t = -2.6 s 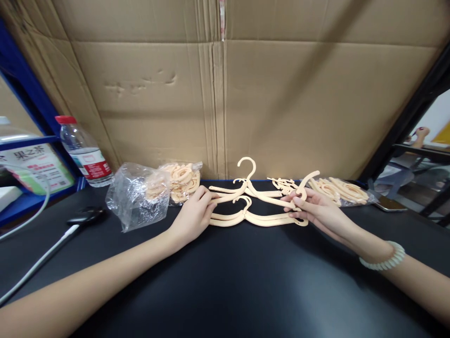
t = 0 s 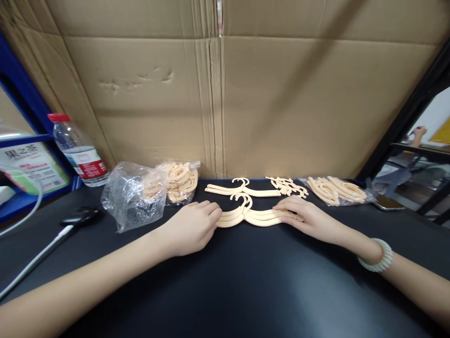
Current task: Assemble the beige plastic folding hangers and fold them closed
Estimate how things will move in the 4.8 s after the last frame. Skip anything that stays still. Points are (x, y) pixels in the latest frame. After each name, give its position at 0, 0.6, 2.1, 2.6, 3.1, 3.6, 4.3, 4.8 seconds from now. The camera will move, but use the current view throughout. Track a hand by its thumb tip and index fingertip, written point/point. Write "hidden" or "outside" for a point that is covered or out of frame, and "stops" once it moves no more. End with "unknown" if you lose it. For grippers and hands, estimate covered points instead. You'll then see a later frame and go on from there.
left hand: (213, 223)/(214, 227) (209, 197)/(212, 201) (212, 224)/(225, 215) (214, 220)/(223, 212) (216, 203)/(218, 195) (215, 200)/(217, 194) (215, 200)/(219, 201) (208, 198)/(211, 200)
right hand: (281, 219)/(273, 213) (278, 237)/(267, 236) (278, 220)/(272, 224) (278, 221)/(272, 226) (279, 222)/(272, 224) (304, 189)/(299, 189) (302, 194)/(302, 197) (305, 192)/(308, 195)

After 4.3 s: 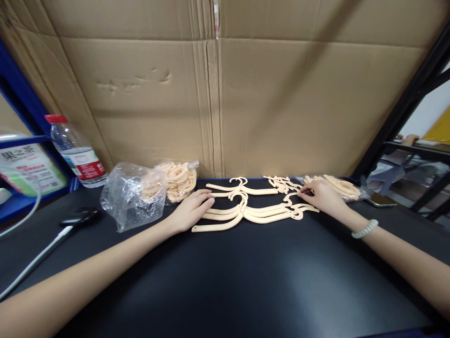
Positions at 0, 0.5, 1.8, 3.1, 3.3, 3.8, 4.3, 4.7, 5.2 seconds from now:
beige plastic hanger: (240, 191) (235, 191) (230, 189) (244, 191) (244, 191) (245, 191) (244, 183) (246, 193) (241, 224)
small beige hanger end piece: (298, 191) (300, 188) (308, 173) (296, 192) (296, 193) (299, 189) (301, 189) (298, 190) (298, 211)
left hand: (214, 199)/(217, 200) (207, 197)/(210, 199) (198, 199)/(207, 198) (206, 200)/(213, 200) (205, 200)/(213, 200) (206, 200)/(214, 200) (215, 203)/(219, 199) (220, 214)/(220, 215) (224, 249)/(218, 252)
right hand: (299, 192)/(299, 195) (301, 190)/(304, 193) (299, 185)/(304, 181) (289, 199)/(291, 202) (288, 198)/(291, 202) (287, 198)/(294, 201) (286, 195)/(293, 199) (295, 184)/(292, 193) (300, 185)/(304, 186)

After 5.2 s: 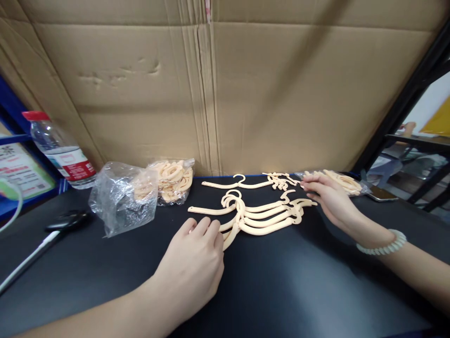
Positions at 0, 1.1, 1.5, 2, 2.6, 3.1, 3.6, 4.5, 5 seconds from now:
small beige hanger end piece: (299, 209) hidden hidden hidden hidden hidden hidden hidden (304, 219)
left hand: (220, 252)/(215, 255) (216, 225)/(219, 218) (222, 226)/(229, 211) (224, 230)/(232, 215) (223, 229)/(232, 213) (222, 229)/(231, 212) (223, 230)/(226, 230) (218, 225)/(221, 226) (209, 198)/(212, 190)
right hand: (301, 182)/(304, 182) (277, 222)/(265, 209) (279, 223)/(266, 208) (283, 224)/(266, 209) (280, 223)/(265, 208) (279, 225)/(262, 209) (277, 229)/(267, 229) (281, 211)/(281, 216) (305, 182)/(299, 180)

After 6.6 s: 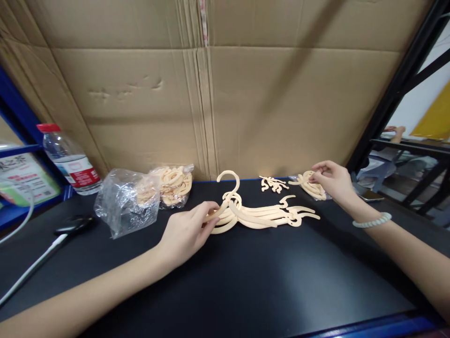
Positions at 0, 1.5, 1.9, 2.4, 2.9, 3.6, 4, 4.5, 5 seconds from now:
beige plastic hanger: (229, 201) (227, 209) (228, 208) (227, 212) (228, 214) (230, 216) (229, 215) (224, 205) (216, 197)
small beige hanger end piece: hidden (271, 182) (288, 192) (284, 196) (282, 198) (281, 197) (283, 194) (286, 193) (290, 193)
left hand: (215, 217)/(215, 210) (214, 220)/(216, 214) (215, 220)/(216, 215) (215, 220)/(215, 216) (216, 220)/(216, 218) (215, 221)/(217, 219) (215, 220)/(217, 219) (214, 219)/(215, 214) (211, 214)/(212, 209)
right hand: (312, 175)/(311, 171) (281, 191)/(285, 197) (275, 202)/(278, 204) (276, 208)/(279, 211) (276, 214)/(278, 215) (274, 214)/(281, 214) (272, 211)/(280, 211) (271, 207)/(280, 209) (279, 196)/(278, 201)

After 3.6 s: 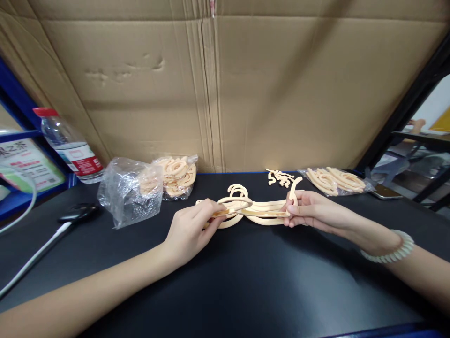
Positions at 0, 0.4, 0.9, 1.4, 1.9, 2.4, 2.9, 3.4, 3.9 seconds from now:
beige plastic hanger: hidden hidden hidden hidden (243, 210) (243, 210) (245, 211) (248, 199) (254, 192)
beige plastic hanger: (243, 217) (243, 217) (243, 217) (243, 217) (243, 217) (243, 217) (246, 215) (248, 204) (255, 196)
beige plastic hanger: (237, 210) (236, 209) (231, 198) (222, 189) (237, 212) (240, 220) (245, 220) (248, 209) (255, 201)
beige plastic hanger: hidden hidden hidden hidden (243, 205) (243, 205) (243, 206) (248, 196) (253, 189)
beige plastic hanger: hidden hidden hidden hidden (241, 201) (241, 201) (242, 201) (246, 192) (251, 186)
small beige hanger end piece: (293, 192) (296, 188) (301, 187) (306, 188) (310, 206) (311, 248) (320, 228) (327, 212) (318, 195)
left hand: (221, 215)/(224, 213) (221, 214)/(223, 213) (220, 213)/(221, 207) (217, 207)/(218, 202) (224, 224)/(228, 218) (227, 231)/(224, 234) (228, 228)/(232, 231) (221, 224)/(240, 217) (223, 225)/(236, 215)
right hand: (286, 209)/(292, 209) (284, 206)/(291, 206) (283, 202)/(292, 204) (293, 190)/(290, 196) (321, 169)/(322, 180) (284, 231)/(290, 227) (286, 230)/(285, 227) (278, 220)/(267, 199) (286, 205)/(272, 190)

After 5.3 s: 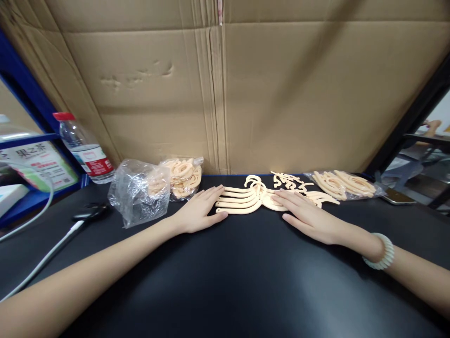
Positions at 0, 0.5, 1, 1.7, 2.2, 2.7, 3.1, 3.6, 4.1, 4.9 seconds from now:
beige plastic hanger: (262, 202) (262, 202) (262, 204) (262, 204) (262, 204) (262, 204) (262, 204) (262, 204) (262, 203) (273, 199)
small beige hanger end piece: (323, 198) (326, 198) (324, 200) (324, 200) (324, 200) (324, 200) (324, 200) (324, 200) (324, 197) (338, 210)
small beige hanger end piece: hidden hidden hidden hidden hidden (309, 179) (269, 212) (242, 223) (224, 207) (213, 201)
left hand: (227, 213)/(227, 189) (224, 212)/(227, 195) (223, 212)/(228, 199) (222, 211)/(229, 201) (222, 211)/(228, 202) (229, 217)/(236, 210) (259, 249)/(264, 231) (261, 233)/(259, 242) (239, 213)/(237, 220) (233, 209)/(227, 211)
right hand: (284, 216)/(271, 199) (285, 216)/(272, 198) (287, 214)/(272, 197) (304, 186)/(297, 186) (301, 185)/(296, 189) (318, 171)/(310, 172) (286, 203)/(289, 204) (266, 241)/(267, 241) (280, 207)/(283, 210) (285, 205)/(285, 203)

